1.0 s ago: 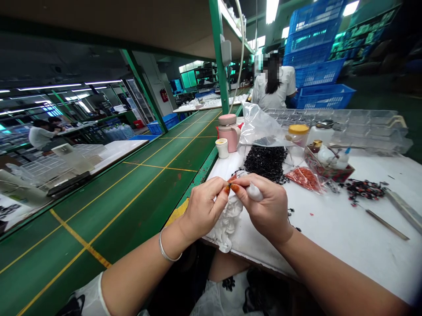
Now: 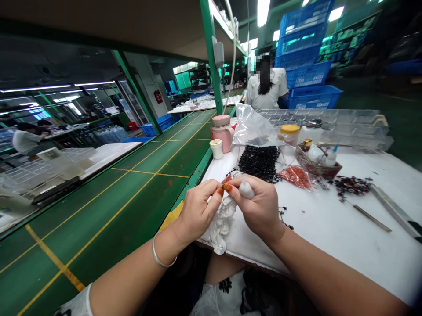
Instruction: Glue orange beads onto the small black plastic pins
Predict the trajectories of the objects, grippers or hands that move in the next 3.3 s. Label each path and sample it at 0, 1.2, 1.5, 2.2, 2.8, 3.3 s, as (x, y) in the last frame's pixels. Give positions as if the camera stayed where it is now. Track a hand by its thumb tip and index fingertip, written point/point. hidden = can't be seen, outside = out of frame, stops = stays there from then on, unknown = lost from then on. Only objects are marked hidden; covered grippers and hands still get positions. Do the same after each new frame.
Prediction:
white glue bottle with long nozzle: (247, 190) (246, 187) (250, 181) (278, 162) (292, 138) (320, 164)
small black plastic pin: (223, 185) (223, 184) (228, 179) (253, 162) (239, 137) (283, 178)
left hand: (222, 189)/(220, 203) (223, 183)/(226, 190) (229, 179)/(231, 183) (260, 160)/(253, 161) (243, 138)/(239, 138) (285, 178)/(284, 179)
right hand: (226, 185)/(224, 190) (227, 184)/(224, 185) (235, 178)/(230, 178) (258, 156)/(254, 159) (268, 130)/(276, 140) (312, 154)/(299, 151)

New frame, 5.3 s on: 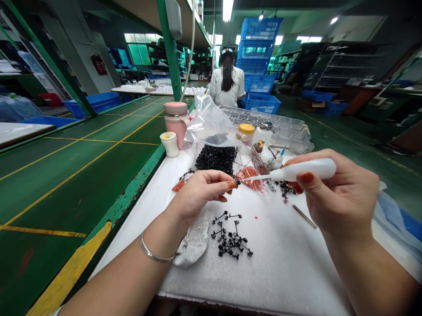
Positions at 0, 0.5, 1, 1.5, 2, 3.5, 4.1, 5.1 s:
white glue bottle with long nozzle: hidden (303, 171) (304, 171) (304, 171) (305, 170) (271, 202) (260, 205) (286, 181)
small black plastic pin: (237, 182) (237, 182) (237, 182) (237, 182) (237, 181) (228, 179) (217, 171) (240, 190)
left hand: (240, 185)/(236, 186) (239, 184)/(236, 186) (239, 184)/(235, 186) (239, 185)/(235, 187) (238, 184)/(234, 186) (233, 177)/(227, 179) (224, 170)/(216, 167) (244, 190)/(241, 190)

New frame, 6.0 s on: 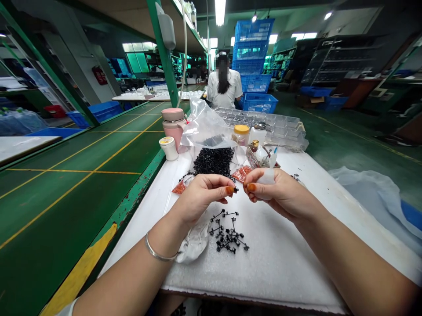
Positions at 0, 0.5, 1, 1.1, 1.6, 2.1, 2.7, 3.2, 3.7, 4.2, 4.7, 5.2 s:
white glue bottle with long nozzle: (267, 176) (264, 177) (263, 179) (262, 179) (261, 181) (259, 185) (255, 190) (253, 193) (252, 194) (254, 189) (257, 185) (262, 183)
small black plastic pin: (235, 190) (235, 189) (237, 189) (237, 190) (237, 191) (237, 195) (236, 198) (235, 199) (235, 199) (235, 197) (235, 195) (236, 192)
left hand: (238, 189)/(236, 190) (238, 188)/(238, 190) (240, 189)/(238, 192) (240, 189)/(238, 192) (238, 191)/(238, 194) (236, 193)/(236, 197) (233, 196)/(235, 199) (231, 197)/(235, 199) (229, 197)/(235, 199) (231, 195)/(234, 198) (232, 193)/(235, 197) (234, 191)/(235, 195)
right hand: (245, 187)/(247, 188) (243, 188)/(245, 186) (242, 188)/(247, 191) (242, 189)/(245, 192) (240, 191)/(243, 194) (237, 195)/(242, 199) (245, 197)/(244, 203) (246, 199)/(244, 205) (246, 198)/(242, 203) (242, 196)/(242, 202) (236, 194)/(241, 199) (239, 187)/(239, 191)

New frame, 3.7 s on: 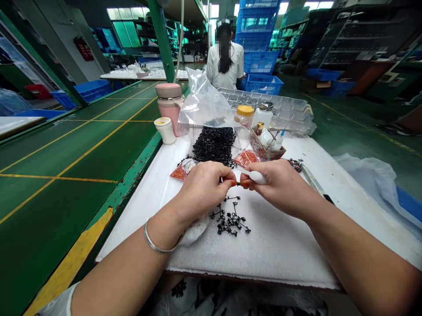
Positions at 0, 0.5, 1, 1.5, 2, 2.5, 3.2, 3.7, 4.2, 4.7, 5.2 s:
white glue bottle with long nozzle: (257, 177) (260, 172) (264, 168) (270, 165) (276, 171) (276, 176) (276, 173) (276, 172) (271, 170) (272, 170) (271, 173)
small black plastic pin: (238, 183) (238, 181) (239, 178) (240, 175) (240, 167) stops
left hand: (232, 181)/(238, 183) (234, 179)/(237, 182) (236, 177)/(238, 181) (238, 174)/(239, 178) (240, 167)/(241, 168) (244, 167)/(243, 169) (242, 165)/(242, 167) (243, 166)/(243, 166) (242, 165)/(244, 167) (244, 169)/(243, 172) (243, 168)/(242, 171)
right hand: (249, 182)/(246, 187) (246, 179)/(246, 185) (241, 177)/(245, 183) (244, 170)/(244, 174) (245, 169)/(243, 163) (250, 168)/(245, 169) (248, 167)/(245, 165) (246, 166)/(245, 164) (242, 167)/(240, 158) (241, 168)/(242, 170) (242, 169)/(241, 167)

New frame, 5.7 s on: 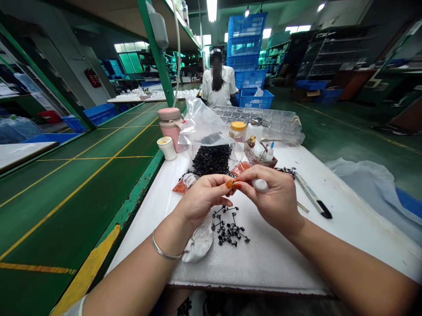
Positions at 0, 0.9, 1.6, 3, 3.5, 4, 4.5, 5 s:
white glue bottle with long nozzle: (260, 184) (304, 153) (319, 145) (359, 144) (316, 140) (282, 163) (263, 179) (261, 181)
small black plastic pin: (233, 183) (229, 174) (233, 178) (233, 177) (234, 176) (235, 178) (237, 182) (235, 183)
thin metal rod: hidden (282, 139) (277, 144) (295, 139) (280, 143) (276, 138) (276, 138) hidden
left hand: (238, 184)/(240, 188) (232, 175)/(230, 180) (236, 179)/(235, 182) (235, 178)/(234, 180) (235, 178)/(235, 182) (237, 179)/(238, 186) (240, 183)/(242, 190) (241, 184)/(241, 191)
right hand: (235, 182)/(237, 184) (274, 148)/(274, 151) (292, 135)/(290, 136) (321, 130)/(323, 134) (295, 134)/(291, 137) (255, 166)/(251, 159) (237, 183)/(237, 182) (237, 183)/(240, 185)

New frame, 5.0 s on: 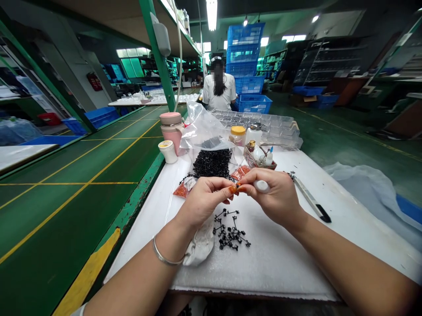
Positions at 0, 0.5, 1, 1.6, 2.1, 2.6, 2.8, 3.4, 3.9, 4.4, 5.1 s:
white glue bottle with long nozzle: (261, 185) (262, 177) (262, 178) (259, 181) (260, 178) (259, 183) (259, 182) (259, 182) (263, 177) stops
small black plastic pin: (236, 187) (238, 183) (237, 183) (234, 182) (235, 181) (233, 183) (233, 181) (235, 181) (236, 180) (233, 179) (231, 180)
left hand: (242, 188)/(242, 195) (238, 188)/(240, 186) (238, 189)/(238, 187) (231, 184)/(233, 183) (229, 183)/(233, 182) (230, 184)/(234, 183) (231, 182)/(234, 181) (235, 184)/(234, 182) (235, 182)/(235, 179) (231, 179)/(231, 175) (227, 176)/(228, 177)
right hand: (238, 186)/(240, 189) (238, 182)/(237, 180) (238, 182)/(236, 179) (235, 185)/(234, 181) (237, 182)/(236, 180) (235, 185)/(235, 182) (236, 183)/(235, 181) (238, 183)/(235, 179) (240, 179)/(236, 179) stops

